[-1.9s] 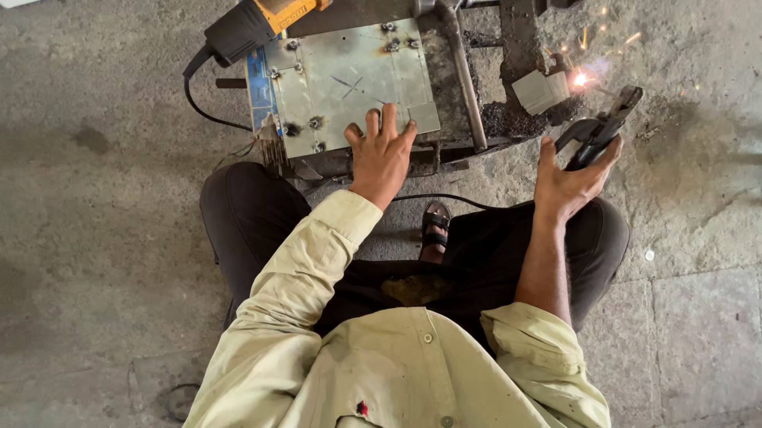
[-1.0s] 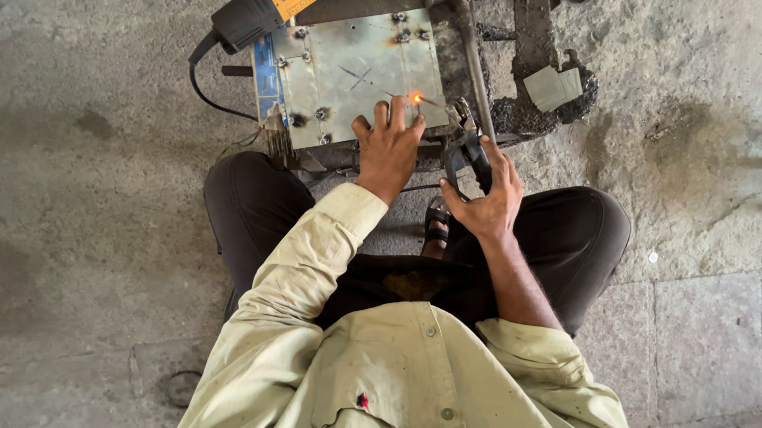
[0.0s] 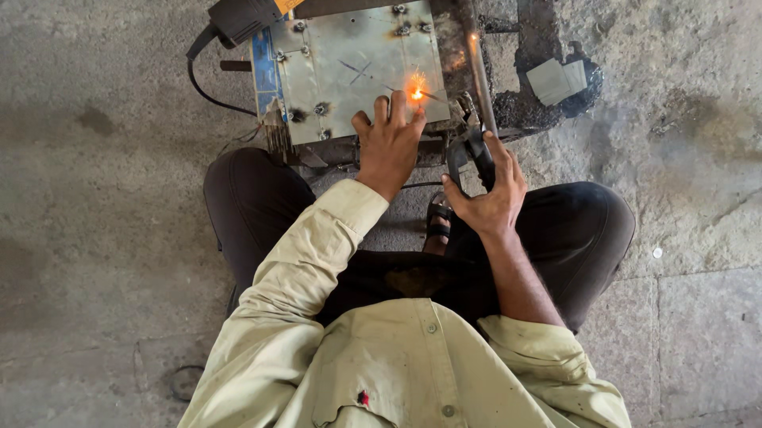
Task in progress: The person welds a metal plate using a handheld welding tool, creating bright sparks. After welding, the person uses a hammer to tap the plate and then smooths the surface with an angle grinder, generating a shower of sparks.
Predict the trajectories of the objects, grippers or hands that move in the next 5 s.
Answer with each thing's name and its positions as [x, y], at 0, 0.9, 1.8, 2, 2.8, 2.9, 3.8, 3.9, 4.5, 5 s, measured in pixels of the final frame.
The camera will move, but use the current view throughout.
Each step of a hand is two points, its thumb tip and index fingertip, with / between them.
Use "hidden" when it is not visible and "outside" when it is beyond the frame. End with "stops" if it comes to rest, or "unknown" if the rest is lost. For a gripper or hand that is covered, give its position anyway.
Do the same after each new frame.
black welding electrode holder: [474, 143] [471, 142] [471, 141] [471, 142] [496, 142] [505, 140] [520, 138] [524, 137] [527, 134] [493, 168]
left hand: [407, 132]/[418, 112] [407, 135]/[419, 114] [405, 137]/[419, 115] [405, 136]/[419, 115] [411, 131]/[420, 117] [411, 130]/[421, 113] [405, 138]/[421, 115] [403, 141]/[421, 115] [390, 152]/[405, 123] [395, 163]/[402, 133]
right hand: [449, 177]/[491, 132] [448, 176]/[488, 132] [449, 176]/[490, 132] [450, 177]/[490, 133] [460, 166]/[516, 136] [465, 168]/[524, 139] [477, 165]/[540, 134] [481, 163]/[543, 135] [484, 164]/[547, 130] [466, 196]/[514, 159]

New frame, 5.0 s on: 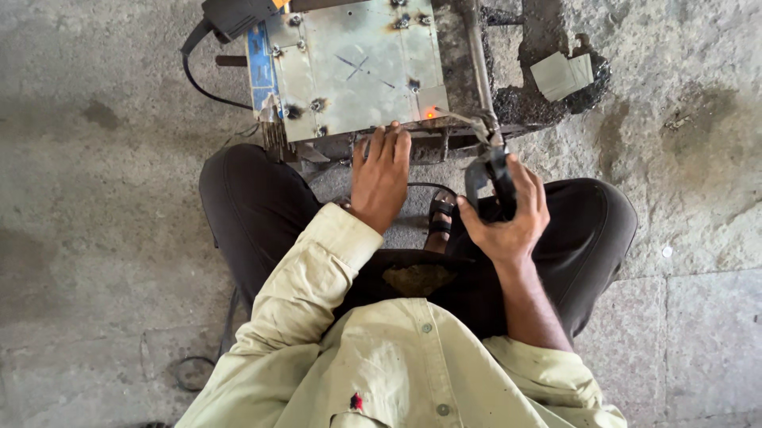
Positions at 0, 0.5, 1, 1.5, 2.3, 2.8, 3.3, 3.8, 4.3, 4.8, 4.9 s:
black welding electrode holder: [494, 166] [473, 161] [466, 157] [466, 156] [541, 138] [535, 140] [498, 138] stops
left hand: [394, 159]/[401, 129] [384, 163]/[395, 124] [380, 158]/[393, 123] [385, 152]/[389, 124] [392, 153]/[393, 118] [396, 150]/[393, 117] [387, 144]/[389, 116] stops
right hand: [465, 195]/[515, 157] [451, 194]/[489, 151] [450, 192]/[484, 147] [449, 190]/[485, 146] [491, 169]/[559, 150] [483, 170]/[549, 144] [462, 171]/[512, 138] stops

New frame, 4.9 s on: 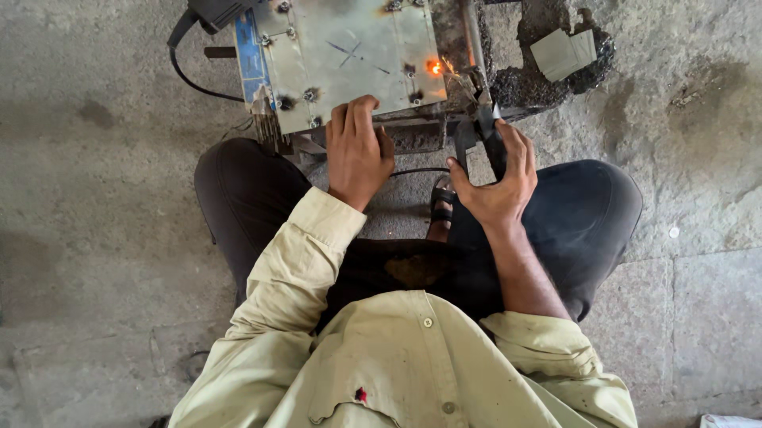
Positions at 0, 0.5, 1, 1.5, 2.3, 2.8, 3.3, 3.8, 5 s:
black welding electrode holder: [486, 124] [484, 122] [729, 210] [643, 273] [648, 291] stops
metal plate marked with an X: [351, 53] [351, 53] [351, 53] [351, 53] [351, 53] [357, 61] [353, 58] [356, 56] [375, 50]
steel-handled hammer: [473, 42] [473, 42] [473, 42] [473, 42] [477, 35] [501, 100] [482, 93] [477, 110] [489, 110]
left hand: [380, 131]/[374, 102] [380, 134]/[375, 102] [314, 106]/[293, 78] [261, 77]/[252, 69] [366, 133]/[378, 114] [372, 120]/[380, 111] [368, 119]/[380, 106] [367, 114]/[379, 109] [394, 114]/[394, 120]
right hand: [454, 159]/[500, 122] [455, 158]/[501, 123] outside [668, 259]/[644, 251] [500, 123]/[508, 117] [490, 163]/[498, 133] [495, 140]/[512, 109] [499, 139]/[515, 120] [515, 133]/[517, 90]

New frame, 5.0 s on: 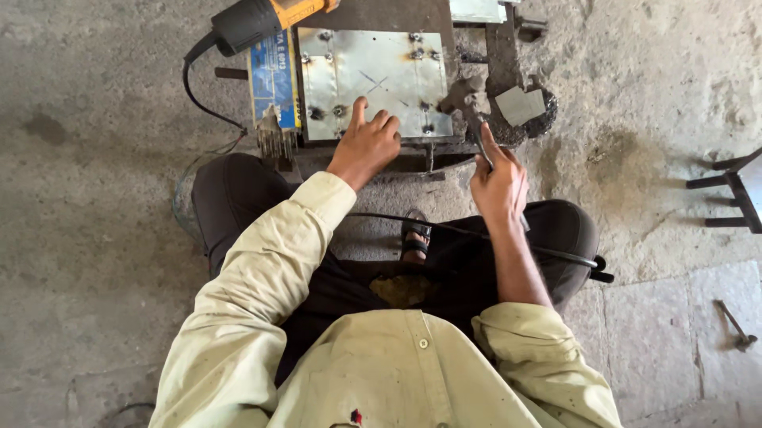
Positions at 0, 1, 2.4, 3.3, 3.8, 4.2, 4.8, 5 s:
metal plate marked with an X: [375, 84] [376, 87] [375, 83] [381, 86] [379, 81] [398, 93] stops
steel-handled hammer: [479, 131] [511, 116] [504, 118] [471, 158] [517, 91] [512, 81] [506, 97] [517, 92]
left hand: [383, 141]/[382, 146] [389, 143]/[385, 149] [387, 142]/[384, 147] [390, 146]/[387, 148] [386, 145]/[387, 144] [386, 155]/[390, 154] [386, 156]/[407, 132] [345, 99]/[338, 44]
right hand: [484, 162]/[486, 127] [508, 154]/[522, 127] [482, 159]/[495, 133] [472, 193]/[485, 163] [513, 132]/[529, 102] [506, 99]/[523, 78] [500, 110]/[518, 95] [487, 164]/[497, 149]

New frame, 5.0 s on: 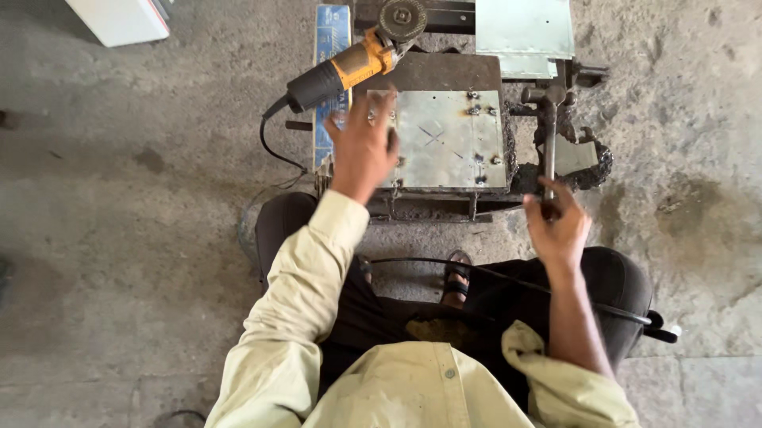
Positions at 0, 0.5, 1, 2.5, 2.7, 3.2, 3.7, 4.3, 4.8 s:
metal plate marked with an X: [433, 139] [433, 139] [433, 139] [433, 139] [433, 139] [433, 139] [433, 139] [445, 120] [442, 120]
orange and black angle grinder: [342, 71] [365, 73] [508, 217] [548, 178] [544, 156] [536, 154] [533, 155] [536, 152] [528, 153]
left hand: [393, 135]/[389, 88] [353, 103]/[326, 84] [466, 243]/[448, 215] [464, 223]/[475, 202] [462, 198]/[472, 172] [469, 200]/[465, 171] [461, 198]/[464, 168] stops
right hand: [530, 197]/[541, 183] [507, 194]/[519, 172] [496, 235]/[478, 197] [520, 191]/[565, 162] [529, 181]/[567, 143] [528, 180]/[567, 143] [524, 183]/[571, 141] [526, 181]/[569, 144] [523, 178]/[559, 146]

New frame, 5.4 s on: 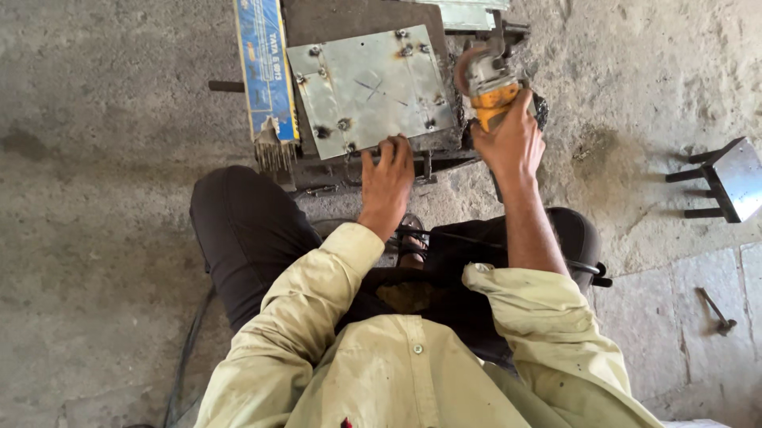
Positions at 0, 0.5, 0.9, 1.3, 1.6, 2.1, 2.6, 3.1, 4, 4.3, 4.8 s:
metal plate marked with an X: [373, 90] [371, 92] [367, 92] [366, 93] [367, 95] [360, 91] [357, 92] [354, 90] [353, 92] [354, 91] [358, 112]
orange and black angle grinder: [498, 109] [479, 120] [480, 115] [477, 114] [478, 114] [468, 127] [467, 129] [463, 128] [484, 121] [505, 152] [468, 109]
left hand: [396, 178]/[402, 140] [396, 171]/[401, 135] [394, 174]/[402, 135] [396, 175]/[402, 135] [397, 173]/[402, 136] [401, 172]/[408, 139] [402, 172]/[411, 145] [403, 168]/[410, 142] [402, 173]/[412, 141] [399, 182]/[410, 144] [392, 138]/[377, 116]
right hand: [477, 132]/[523, 98] [463, 139]/[502, 104] [461, 139]/[505, 100] [460, 138]/[500, 102] [461, 137]/[501, 99] [455, 151]/[491, 116] [455, 158]/[495, 117] [451, 155]/[490, 116] [462, 136]/[506, 107] [501, 138]/[514, 119] [451, 124]/[478, 82]

